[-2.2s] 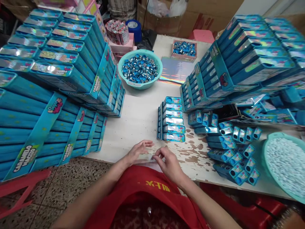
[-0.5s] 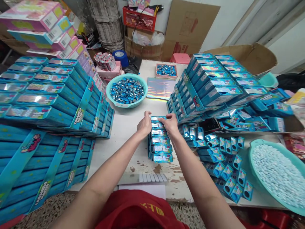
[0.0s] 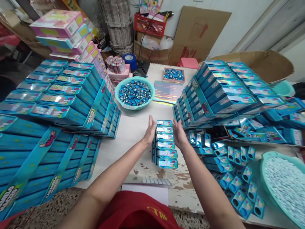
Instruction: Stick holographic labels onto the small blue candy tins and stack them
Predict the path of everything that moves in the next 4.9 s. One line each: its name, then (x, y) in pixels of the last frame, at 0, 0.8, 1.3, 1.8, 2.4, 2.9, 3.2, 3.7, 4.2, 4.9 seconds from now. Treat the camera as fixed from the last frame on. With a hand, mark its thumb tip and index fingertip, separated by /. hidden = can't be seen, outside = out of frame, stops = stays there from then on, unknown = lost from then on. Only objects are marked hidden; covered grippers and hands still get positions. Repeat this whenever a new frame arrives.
tray of six blue candy tins: (165, 144) (176, 160) (109, 165) (102, 165) (102, 161) stops
holographic label sheet: (147, 181) (147, 181) (147, 181) (147, 181) (147, 181) (145, 190) (150, 188) (152, 187) (152, 187) (154, 185)
small holographic label: (164, 123) (179, 130) (116, 143) (108, 144) (107, 142) stops
small holographic label: hidden hidden hidden hidden hidden hidden hidden hidden (150, 182) (159, 161)
left hand: (154, 121)/(151, 116) (163, 149)/(162, 137) (105, 158)/(111, 151) (100, 154)/(103, 152) (123, 168)/(125, 160) (133, 182)/(136, 179) (143, 177)/(145, 178) (145, 172)/(146, 175) (146, 172)/(147, 174) (154, 158)/(155, 156)
right hand: (177, 121)/(172, 119) (185, 150)/(172, 142) (109, 160)/(111, 155) unknown

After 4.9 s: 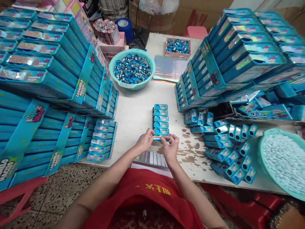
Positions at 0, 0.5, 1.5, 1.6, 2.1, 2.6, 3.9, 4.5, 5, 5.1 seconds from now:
small holographic label: hidden hidden (145, 155) (144, 157) (158, 136) (161, 129) (159, 132) stops
left hand: (153, 136)/(155, 135) (154, 139)/(152, 135) (142, 150)/(143, 151) (142, 150)/(143, 151) (154, 138)/(155, 139) (163, 137)/(161, 124) (152, 132)/(152, 130) (143, 153)/(142, 149) (141, 150)/(141, 151) (141, 150)/(141, 151)
right hand: (163, 136)/(163, 137) (165, 135)/(170, 136) (148, 156)/(147, 156) (149, 155)/(148, 157) (161, 134)/(162, 136) (166, 131)/(167, 132) (163, 129)/(169, 128) (155, 150)/(156, 147) (145, 158)/(142, 153) (144, 156)/(143, 156)

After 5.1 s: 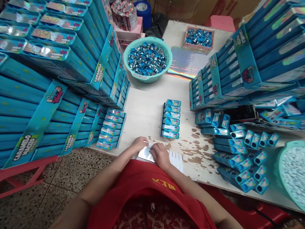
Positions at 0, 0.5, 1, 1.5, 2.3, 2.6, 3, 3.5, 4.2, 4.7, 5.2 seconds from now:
small holographic label: (150, 149) (164, 136) (169, 120) stops
small holographic label: hidden hidden hidden hidden (147, 148) (155, 141) (168, 119) (170, 114) stops
small holographic label: hidden hidden hidden hidden hidden hidden hidden hidden (146, 145) (143, 146) (150, 138)
left hand: (147, 144)/(148, 144) (162, 137)/(163, 137) (164, 117)/(166, 115) (158, 126)/(156, 127) (144, 142)/(144, 144) (152, 134)/(154, 134) (164, 120)/(165, 120) (165, 112)/(165, 110) (144, 145)/(144, 144) (142, 143)/(144, 142) (149, 130)/(151, 130)
right hand: (151, 150)/(150, 149) (167, 134)/(168, 136) (174, 119)/(174, 120) (181, 122)/(182, 120) (149, 146)/(148, 148) (160, 138)/(160, 141) (172, 119)/(172, 120) (174, 113)/(179, 112) (147, 148)/(146, 141) (145, 148)/(143, 147) (156, 135)/(158, 138)

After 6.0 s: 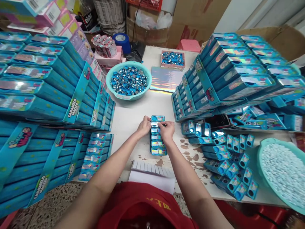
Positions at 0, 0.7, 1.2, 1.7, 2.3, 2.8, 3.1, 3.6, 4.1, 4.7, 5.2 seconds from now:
holographic label sheet: (152, 169) (152, 169) (151, 182) outside (135, 208) (138, 225) (140, 223) outside (146, 228) outside outside
left hand: (150, 123)/(151, 121) (144, 131)/(141, 126) (138, 175)/(137, 167) outside (105, 215)/(105, 209) outside/(103, 213) outside/(107, 209) outside/(110, 220) outside outside outside
right hand: (160, 123)/(162, 123) (171, 130)/(171, 130) (168, 181)/(172, 175) (159, 211)/(150, 208) outside/(147, 225) outside/(163, 212) outside/(171, 217) outside/(177, 224) outside/(181, 228) outside outside

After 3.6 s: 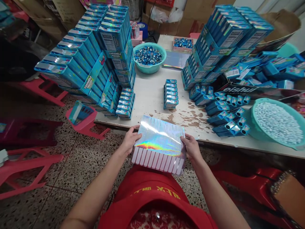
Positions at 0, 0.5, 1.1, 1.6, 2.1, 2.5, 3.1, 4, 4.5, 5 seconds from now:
holographic label sheet: (159, 144) (162, 144) (157, 141) (156, 155) (157, 155) (158, 150) (156, 149) (160, 149) (168, 130) (165, 118)
left hand: (144, 134)/(140, 126) (147, 139)/(145, 134) (147, 136)/(148, 132) (155, 138)/(156, 136) (155, 129)/(157, 130) (155, 138)/(143, 118) (135, 132)/(127, 124) (144, 131)/(143, 134) (153, 122)/(153, 125) (151, 110)/(150, 113)
right hand: (180, 136)/(184, 134) (183, 139)/(187, 138) (180, 139)/(190, 132) (159, 134)/(159, 135) (159, 147)/(161, 144) (170, 137)/(169, 140) (176, 136)/(179, 124) (179, 133)/(182, 136) (182, 123)/(184, 124) (179, 113)/(179, 113)

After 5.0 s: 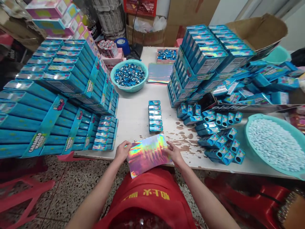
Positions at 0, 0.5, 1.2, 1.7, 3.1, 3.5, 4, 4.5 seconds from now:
holographic label sheet: (148, 155) (143, 148) (138, 169) (139, 178) (141, 173) (152, 163) (153, 152) (152, 151)
left hand: (132, 144)/(132, 146) (144, 149)/(145, 143) (118, 164)/(118, 156) (119, 174)/(121, 160) (153, 163)/(152, 166) (150, 156)/(149, 158) (141, 143)/(141, 145) (166, 145)/(166, 149)
right hand: (163, 148)/(164, 144) (148, 149)/(148, 150) (162, 168)/(167, 157) (166, 174)/(175, 161) (159, 163)/(159, 161) (166, 154)/(168, 157) (170, 147)/(168, 146) (171, 144)/(169, 141)

